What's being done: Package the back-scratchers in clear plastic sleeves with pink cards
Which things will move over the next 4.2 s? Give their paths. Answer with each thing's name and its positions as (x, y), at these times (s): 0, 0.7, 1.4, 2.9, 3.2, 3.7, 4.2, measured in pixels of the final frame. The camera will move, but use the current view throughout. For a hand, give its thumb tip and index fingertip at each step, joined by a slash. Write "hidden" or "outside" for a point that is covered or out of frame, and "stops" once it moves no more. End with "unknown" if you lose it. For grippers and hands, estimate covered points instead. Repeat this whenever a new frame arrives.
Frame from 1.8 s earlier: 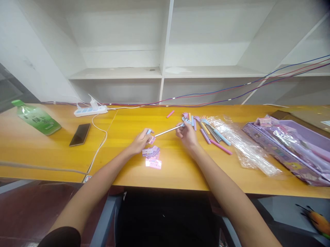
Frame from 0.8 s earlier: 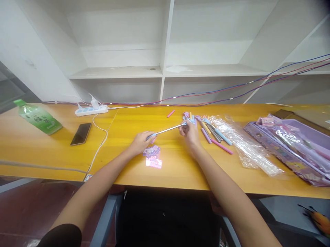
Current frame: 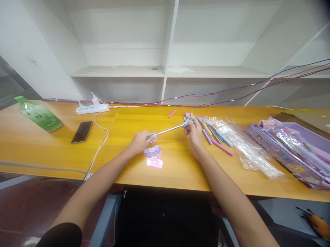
light blue telescopic back-scratcher: (169, 130) (168, 130) (168, 130) (160, 138) (159, 140) (174, 141) (182, 157)
left hand: (156, 137)/(154, 143) (155, 137)/(154, 143) (155, 137)/(154, 142) (157, 141)/(158, 141) (154, 143)/(156, 141) (120, 140)/(122, 141) (119, 153)/(117, 151)
right hand: (188, 120)/(187, 118) (190, 121)/(185, 118) (186, 123)/(181, 119) (164, 140)/(163, 138) (161, 142)/(164, 144) (226, 145)/(226, 147) unknown

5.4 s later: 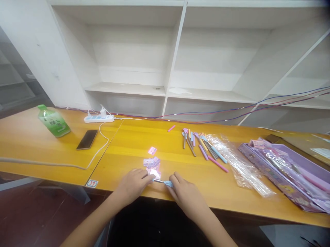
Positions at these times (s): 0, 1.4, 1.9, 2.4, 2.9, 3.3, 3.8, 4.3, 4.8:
light blue telescopic back-scratcher: (160, 181) (175, 177) (178, 183) (181, 183) (174, 179) (165, 173) (163, 186) (164, 188) (160, 189)
left hand: (150, 181)/(153, 179) (115, 163)/(115, 164) (114, 166)/(115, 166) (115, 168)/(115, 168) (113, 166)/(113, 167) (133, 171)/(134, 170) (161, 185)/(163, 185) (162, 188)/(164, 191) (160, 191)/(158, 192)

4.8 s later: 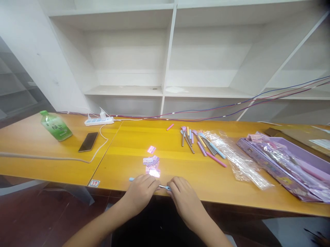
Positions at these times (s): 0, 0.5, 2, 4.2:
light blue telescopic back-scratcher: (159, 186) (178, 172) (167, 170) (175, 172)
left hand: (159, 188)/(157, 189) (120, 162)/(122, 162) (128, 167)/(132, 167) (116, 162)/(119, 162)
right hand: (169, 189)/(169, 193) (237, 185)/(232, 180) (210, 174)/(207, 171) (245, 183)/(239, 177)

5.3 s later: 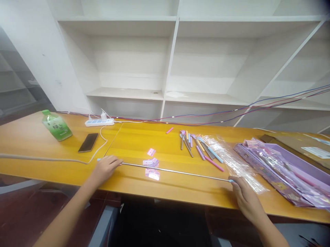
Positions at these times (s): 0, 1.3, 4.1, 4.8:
light blue telescopic back-scratcher: (173, 172) (162, 145) (159, 136) (151, 135)
clear plastic sleeve: hidden hidden (212, 117) (155, 137)
left hand: (117, 163)/(120, 162) (158, 148)/(158, 148) (159, 146)/(156, 147) (159, 144)/(153, 144)
right hand: (235, 182)/(230, 179) (174, 138)/(173, 139) (215, 133)/(211, 133) (160, 152)/(158, 150)

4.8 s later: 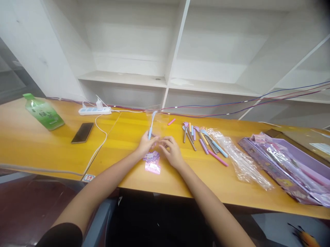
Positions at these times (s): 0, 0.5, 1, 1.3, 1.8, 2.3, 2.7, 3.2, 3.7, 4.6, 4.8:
light blue telescopic back-scratcher: (152, 126) (144, 125) (149, 124) (163, 130) (173, 132) (168, 142) (165, 144) (168, 141) (168, 134) (166, 139) (164, 139)
clear plastic sleeve: (156, 129) (149, 135) (149, 134) (158, 141) (158, 145) (133, 124) (134, 122) (146, 129) (147, 131) (142, 131) (144, 130)
left hand: (160, 136)/(154, 136) (154, 131)/(146, 134) (156, 133)/(151, 136) (163, 142)/(160, 142) (165, 144)/(161, 145) (143, 122)/(140, 130) (140, 120)/(142, 126) (156, 133)/(154, 130) (154, 132)/(149, 132) (153, 130)/(153, 131) (155, 132)/(155, 133)
right hand: (161, 145)/(159, 143) (232, 136)/(231, 132) (197, 127)/(200, 127) (158, 135)/(157, 139) (176, 128)/(174, 132) (161, 138)/(160, 136) (155, 140)/(156, 137) (159, 139)/(160, 138) (168, 131)/(161, 133) (165, 137)/(164, 144) (163, 138)/(163, 144)

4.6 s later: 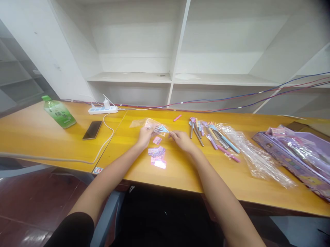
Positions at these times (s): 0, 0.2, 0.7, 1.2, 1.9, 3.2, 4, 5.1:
light blue telescopic back-scratcher: (171, 133) (169, 134) (160, 129) (158, 128) (153, 128) (151, 119) (164, 121) (164, 121)
clear plastic sleeve: (146, 126) (148, 125) (148, 123) (152, 125) (148, 124) (150, 118) (164, 118) (164, 117)
left hand: (158, 124)/(157, 126) (159, 126)/(159, 128) (157, 126)/(153, 125) (162, 134)/(156, 129) (161, 134)/(157, 128) (160, 128)/(158, 129) (167, 134)/(167, 132) (166, 131)/(168, 131)
right hand: (170, 132)/(169, 139) (168, 133)/(168, 139) (167, 135)/(168, 135) (167, 136)/(166, 133) (162, 139)/(163, 137) (168, 136)/(163, 131) (164, 135)/(165, 136) (165, 135)/(165, 132)

